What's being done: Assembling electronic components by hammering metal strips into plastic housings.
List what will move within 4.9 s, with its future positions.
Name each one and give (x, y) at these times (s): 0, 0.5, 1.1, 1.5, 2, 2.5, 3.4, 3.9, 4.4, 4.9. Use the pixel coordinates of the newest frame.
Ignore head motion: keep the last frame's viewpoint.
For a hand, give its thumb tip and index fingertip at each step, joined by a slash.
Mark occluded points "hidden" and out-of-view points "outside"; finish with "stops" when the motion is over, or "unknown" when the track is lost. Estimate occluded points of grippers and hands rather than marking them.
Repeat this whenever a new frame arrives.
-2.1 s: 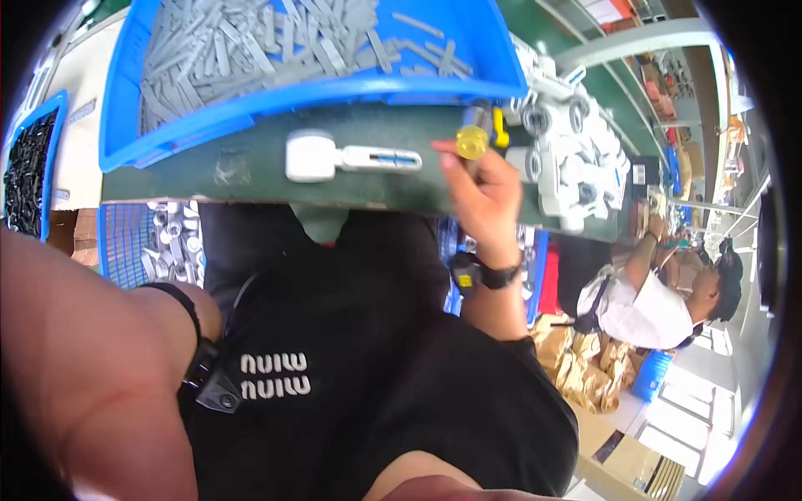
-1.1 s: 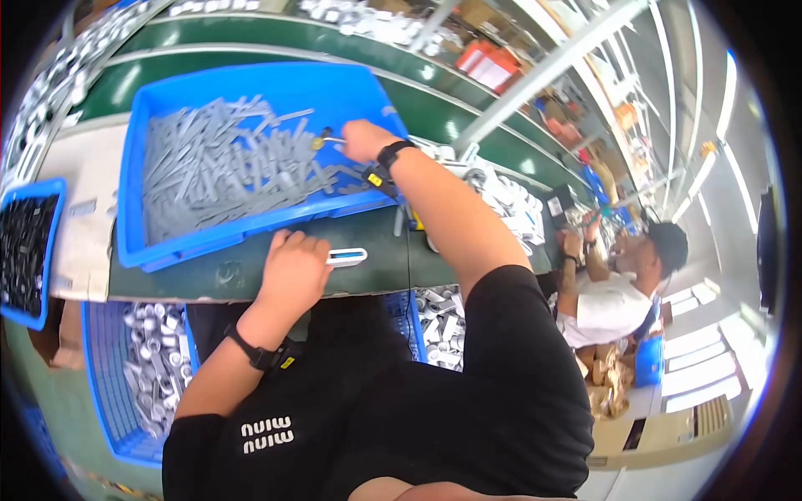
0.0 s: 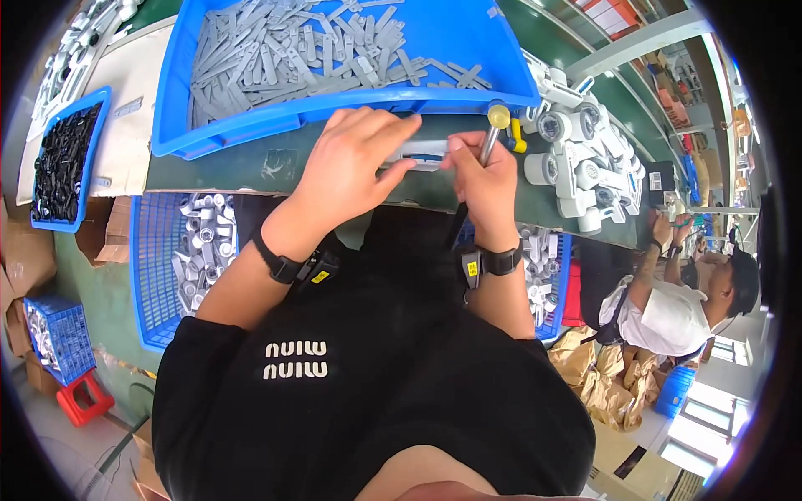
small mallet with yellow and black tips: (485, 155) (472, 156) (459, 160) (457, 156) (471, 158) (486, 178) (492, 192) (528, 198) (476, 171) (514, 172)
white plastic housing: (403, 158) (387, 161) (401, 162) (380, 154) (384, 157) (384, 157) (440, 164) (441, 158) stops
flat grey strip: (421, 148) (411, 155) (416, 157) (424, 157) (424, 157) (424, 157) (421, 164) (422, 160) stops
left hand: (405, 157)/(418, 131) (399, 167)/(392, 147) (401, 170)/(393, 160) (410, 167)/(407, 157) (410, 168)/(409, 156) (411, 167)/(408, 157) (397, 186)/(409, 172) (402, 173)/(413, 155) stops
right hand: (452, 139)/(449, 141) (442, 150)/(443, 153) (435, 156)/(435, 155) (434, 154)/(433, 156) (462, 166)/(461, 143) (479, 199)/(489, 163) (484, 211)/(487, 172) (510, 220)/(529, 180) (488, 201)/(490, 158) (489, 195)/(504, 151)

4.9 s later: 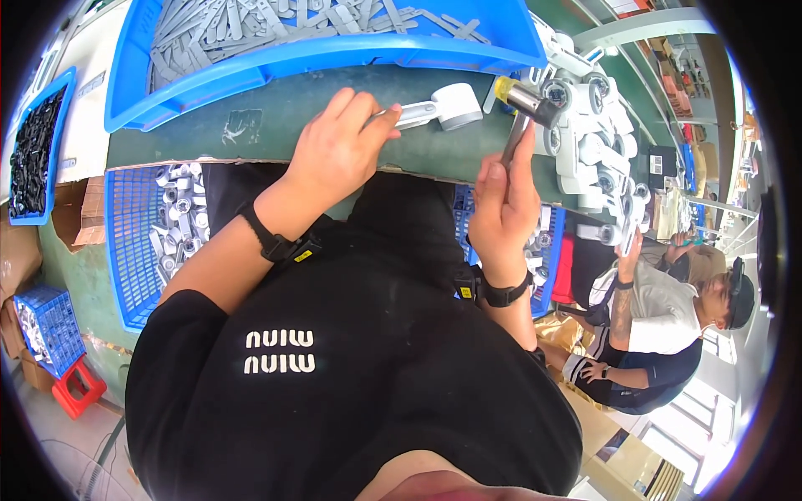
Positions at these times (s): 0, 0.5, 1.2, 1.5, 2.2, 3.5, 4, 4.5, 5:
small mallet with yellow and black tips: (514, 138) (440, 138) (440, 135) (422, 147) (521, 130) (507, 143) (475, 111) (448, 109) (427, 115)
white plastic housing: (424, 113) (415, 113) (415, 114) (427, 113) (386, 111) hidden hidden hidden hidden
white plastic housing: hidden hidden hidden hidden hidden (337, 120) (354, 124) (349, 130) (361, 125)
flat grey strip: (406, 115) (388, 119) (391, 120) (376, 124) hidden hidden hidden hidden hidden
flat grey strip: hidden hidden hidden hidden hidden hidden (396, 113) (376, 120) (380, 122)
left hand: (387, 130)/(397, 110) (390, 132)/(392, 95) (390, 134)/(384, 80) (382, 133)/(375, 79) (357, 113)/(347, 74) outside (382, 123)/(385, 96) (355, 133)/(350, 108) (357, 130)/(351, 119)
right hand: (483, 162)/(504, 113) (459, 176)/(459, 123) (445, 176)/(439, 123) (436, 185)/(425, 134) (502, 150)/(523, 115) (483, 152)/(486, 127) (439, 117)/(431, 107) (416, 118)/(412, 121) (408, 125)/(409, 123)

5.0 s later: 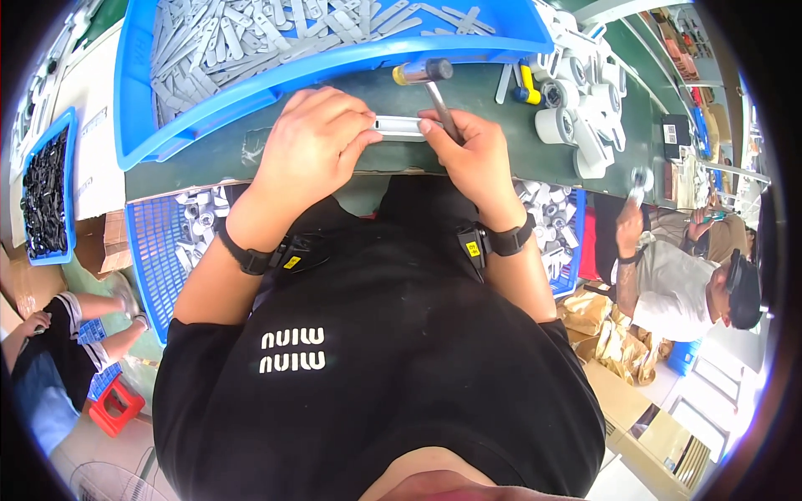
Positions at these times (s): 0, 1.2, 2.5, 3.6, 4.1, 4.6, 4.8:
small mallet with yellow and black tips: (444, 113) (512, 157) (527, 137) (611, 143) (630, 159) (476, 124) (480, 114)
white plastic housing: (378, 128) (371, 123) (435, 117) (248, 184) (195, 266) hidden hidden
white plastic housing: hidden hidden hidden hidden (540, 85) (386, 135) (383, 132)
flat grey strip: (399, 125) (408, 126) (422, 122) hidden hidden hidden hidden
left hand: (377, 137)/(369, 127) (389, 135)/(391, 127) (395, 136)/(410, 125) (205, 191)/(211, 175) (199, 274)/(194, 275) (130, 225)/(141, 245) (103, 131)/(107, 150)
right hand: (426, 125)/(426, 122) (490, 180)/(492, 139) (507, 171)/(518, 127) (589, 149)/(610, 145) (588, 134)/(606, 108) (457, 142)/(448, 114) (460, 134)/(450, 109)

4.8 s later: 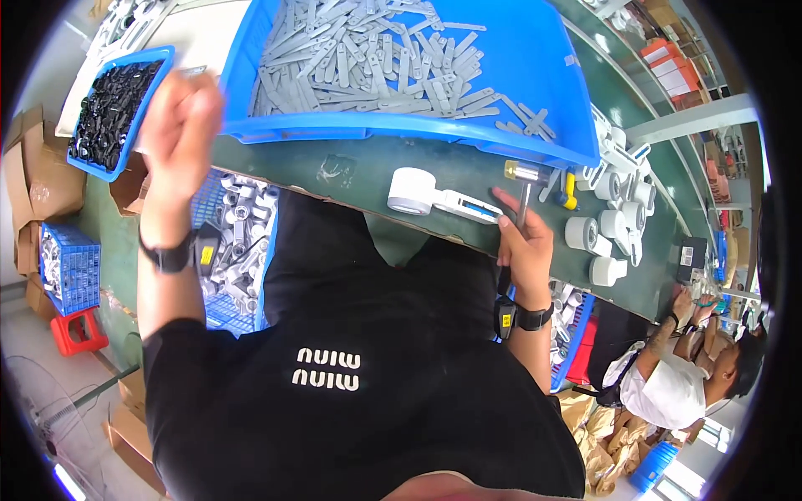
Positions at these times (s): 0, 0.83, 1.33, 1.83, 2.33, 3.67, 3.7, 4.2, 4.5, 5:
small mallet with yellow and black tips: (523, 205) (528, 215) (538, 230) (536, 205) (522, 200) (570, 252) (571, 263) (508, 233) (565, 249) (524, 255)
white plastic housing: (441, 199) (441, 199) (441, 199) (446, 200) (447, 198) (437, 193) (437, 193) (437, 192) (438, 191) (474, 186)
flat grey strip: hidden hidden (411, 69) (479, 199) (470, 206) (480, 206) (480, 206) (478, 205) (483, 206) (460, 190)
left hand: (217, 88)/(212, 106) (368, 58)/(374, 50) (391, 62)/(401, 53) (463, 204)/(478, 183) (452, 211)/(453, 197) (462, 211)/(461, 209) (462, 211)/(461, 209) (461, 211)/(461, 206) (459, 208)/(469, 200) (447, 201)/(460, 180)
right hand: (501, 218)/(499, 195) (503, 226)/(505, 201) (511, 228)/(510, 220) (505, 206)/(501, 207) (494, 209)/(492, 212) (547, 264)/(569, 232) (547, 269)/(569, 239) (518, 260)/(530, 228) (547, 266)/(570, 236) (518, 268)/(531, 236)

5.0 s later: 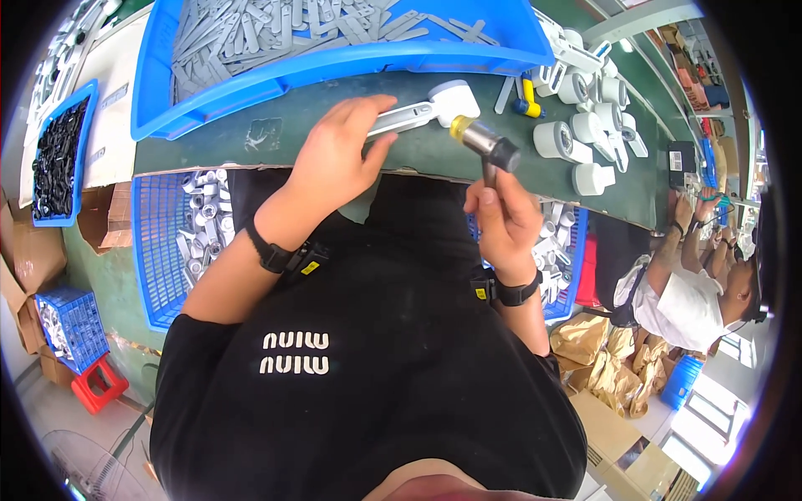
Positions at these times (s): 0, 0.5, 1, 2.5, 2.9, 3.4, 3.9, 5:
small mallet with yellow and black tips: (489, 173) (471, 141) (552, 154) (502, 140) (504, 141) (507, 127) (504, 130) (490, 128)
flat grey strip: hidden hidden hidden hidden hidden outside hidden (428, 136)
left hand: (388, 134)/(395, 107) (393, 139)/(394, 112) (393, 140)/(398, 120) outside outside outside outside (404, 148)/(408, 113)
right hand: (486, 189)/(490, 149) (473, 175)/(472, 136) (509, 168)/(524, 127) (492, 161)/(502, 120) (489, 159)/(490, 126) (492, 146)/(489, 120) (484, 147)/(482, 125) (462, 134)/(462, 138)

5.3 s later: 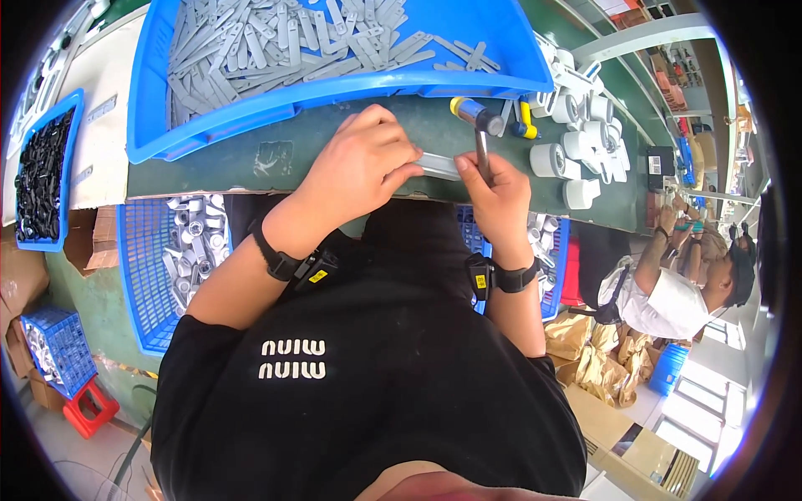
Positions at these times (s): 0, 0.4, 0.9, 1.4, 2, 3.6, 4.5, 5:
small mallet with yellow and black tips: (482, 153) (473, 156) (466, 156) (507, 188) (487, 189) (520, 174) (523, 165) (489, 181)
white plastic housing: (414, 163) (420, 163) (398, 155) (402, 156) (408, 157) (442, 147) (441, 148) (434, 149)
flat grey strip: (436, 163) (435, 164) (441, 166) (443, 165) (446, 164) (426, 150) (427, 151) (413, 154)
left hand: (417, 173)/(411, 159) (416, 172)/(415, 160) (423, 177)/(431, 164) unknown
right hand: (459, 160)/(461, 163) (451, 163)/(455, 161) (449, 162)/(454, 164) (505, 210)/(509, 175) (500, 217)/(497, 183) (506, 201)/(511, 167) (509, 197)/(506, 164) (497, 200)/(496, 167)

